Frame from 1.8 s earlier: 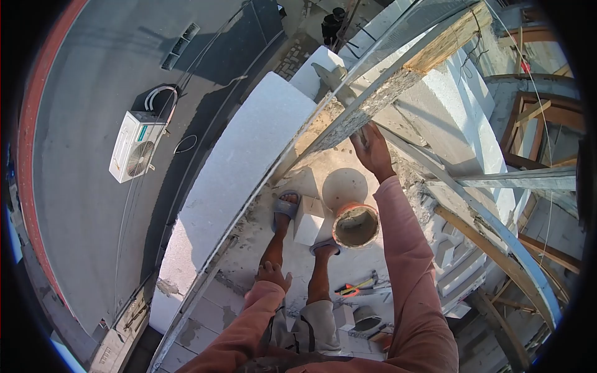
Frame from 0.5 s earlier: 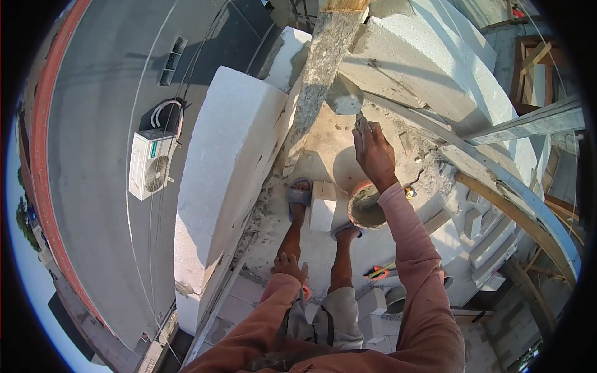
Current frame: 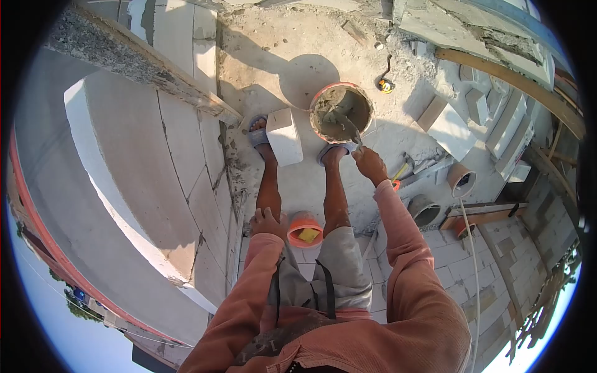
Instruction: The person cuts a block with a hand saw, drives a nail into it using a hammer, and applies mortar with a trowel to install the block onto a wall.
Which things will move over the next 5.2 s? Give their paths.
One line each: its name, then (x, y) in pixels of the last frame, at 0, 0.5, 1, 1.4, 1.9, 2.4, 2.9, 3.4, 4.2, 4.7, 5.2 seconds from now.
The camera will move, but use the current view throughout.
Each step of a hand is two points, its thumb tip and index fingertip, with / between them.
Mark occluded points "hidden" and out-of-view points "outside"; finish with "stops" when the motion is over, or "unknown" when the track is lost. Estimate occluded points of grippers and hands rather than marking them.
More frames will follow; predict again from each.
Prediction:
steel trowel with wooden handle: (350, 130) (334, 133) (338, 119) (165, 12) (133, 23) (144, 40) (343, 106) (341, 122) (351, 134) (355, 144) (353, 160)
left hand: (283, 215)/(267, 209) (289, 218)/(271, 211) (284, 219)/(267, 211) (275, 216)/(259, 209) (272, 215)/(256, 209) (274, 216)/(256, 208) (282, 216)/(265, 208) (307, 131)/(304, 119) (332, 99)/(326, 101) (298, 148)/(261, 143) (277, 135)/(270, 140)
right hand: (353, 152)/(359, 153) (334, 145)/(333, 151) (357, 143)/(341, 139) (182, 26)/(187, 7) (163, 22)/(158, 11) (188, 42)/(187, 26) (353, 135)/(358, 125) (343, 136)/(347, 137) (354, 149)/(350, 152) (362, 167)/(355, 164) (358, 187)/(354, 180)

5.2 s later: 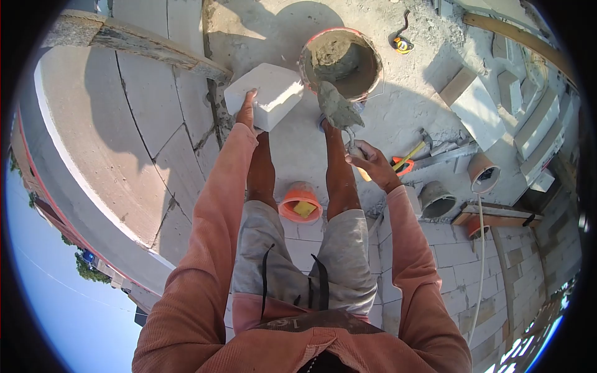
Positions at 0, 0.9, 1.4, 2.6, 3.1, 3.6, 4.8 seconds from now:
steel trowel with wooden handle: (346, 121) (334, 98) outside outside (377, 79) (332, 82) hidden
small white cut concrete block: (266, 95) (223, 152) (211, 221) (245, 237) (265, 239) (308, 256) (236, 271)
left hand: (256, 88)/(255, 96) (193, 166)/(220, 157) (189, 244)/(215, 227) (220, 262)/(246, 247) (238, 263)/(270, 256) (290, 277)/(307, 272) (228, 282)/(245, 270)
right hand: (348, 157)/(346, 148) (338, 171)/(328, 147) outside outside (393, 92)/(397, 92) (334, 95)/(340, 92) unknown

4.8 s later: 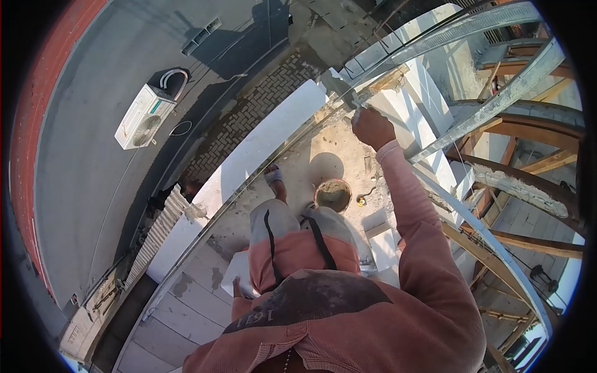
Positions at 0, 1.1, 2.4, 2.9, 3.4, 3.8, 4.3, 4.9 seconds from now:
steel trowel with wooden handle: (345, 93) (320, 122) (334, 208) (336, 200) stops
small white cut concrete block: (239, 271) hidden hidden (261, 252) (327, 269) (280, 46) (340, 50) (361, 52)
right hand: (355, 119)/(362, 119) (340, 128)/(344, 121) (345, 217)/(341, 219) (356, 228)/(352, 227) (361, 258)/(358, 255) (352, 255)/(351, 250) (355, 269)/(352, 267) (350, 264)/(348, 262)

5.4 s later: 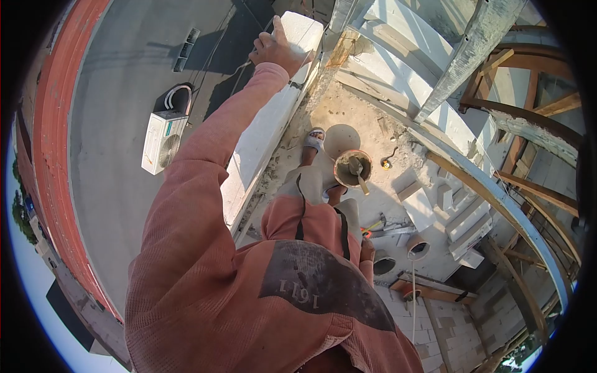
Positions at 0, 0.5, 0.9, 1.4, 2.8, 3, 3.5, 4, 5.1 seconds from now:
small white cut concrete block: (300, 39) (301, 45) (302, 44) (299, 46) (306, 48) (306, 51) (306, 52) (304, 52) (301, 65)
left hand: (308, 57)/(274, 20) (312, 64)/(281, 32) (310, 67)/(281, 32) (306, 65)/(279, 31) (309, 68)/(287, 35) (309, 69)/(286, 36) (311, 69)/(286, 36) (312, 67)/(285, 41) (287, 45)/(296, 57)
right hand: (358, 240)/(359, 237) (358, 248)/(357, 244) (361, 248)/(361, 244) (371, 246)/(371, 242) (391, 232)/(390, 231) (391, 235)/(390, 234) (384, 236)/(384, 234) (378, 232)/(378, 229) (320, 59)/(304, 81)

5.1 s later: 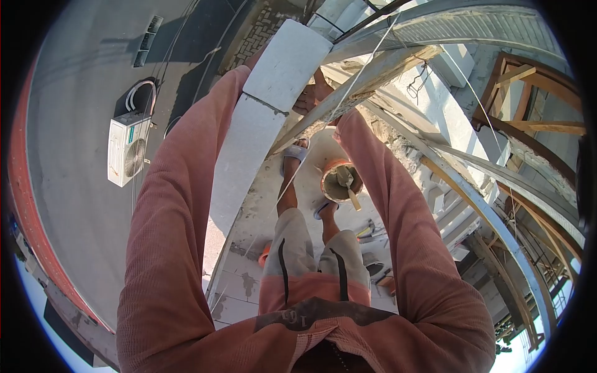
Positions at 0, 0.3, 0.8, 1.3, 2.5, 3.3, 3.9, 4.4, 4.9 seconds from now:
small white cut concrete block: (287, 65) (289, 66) (291, 66) (293, 66) (291, 68) (282, 60) (276, 56) stops
claw hammer with yellow handle: (365, 229) (365, 229) (365, 229) (365, 229) (365, 229) (365, 229) (362, 229) (372, 241) (326, 221)
left hand: (268, 38)/(281, 54) (276, 37)/(287, 53) (279, 37)/(291, 53) (273, 45)/(288, 59) (272, 74)/(263, 48) (54, 194)/(40, 194) (128, 355)/(110, 355) (92, 295)/(81, 282) (238, 77)/(231, 59)
right hand: (321, 61)/(291, 89) (318, 61)/(286, 89) (318, 64)/(288, 87) (315, 60)/(286, 81) (359, 159)/(350, 160) (352, 245)/(351, 245) (355, 229)/(357, 231) (366, 246)/(367, 245) (326, 249)/(328, 237)

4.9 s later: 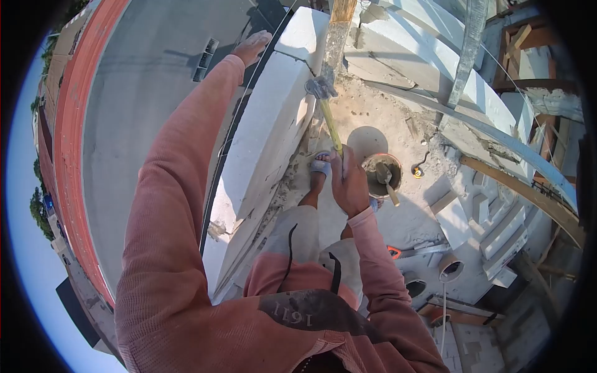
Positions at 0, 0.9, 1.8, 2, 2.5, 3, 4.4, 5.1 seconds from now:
claw hammer with yellow handle: (328, 117) (308, 58) (307, 58) (305, 66) (370, 202) (401, 246) (414, 204) (412, 208)
left hand: (268, 33)/(266, 32) (284, 45)/(285, 37) (283, 44)/(286, 33) (283, 44)/(285, 34) (283, 44)/(286, 35) (194, 93)/(199, 78) (307, 294)/(302, 292) (300, 299)/(295, 296)
right hand: (334, 158)/(338, 151) (311, 90)/(320, 93) (310, 92)/(321, 94) (309, 103)/(318, 104) (363, 227)/(363, 235) (392, 253)/(392, 257) (408, 205)/(404, 209) (379, 188)/(380, 194)

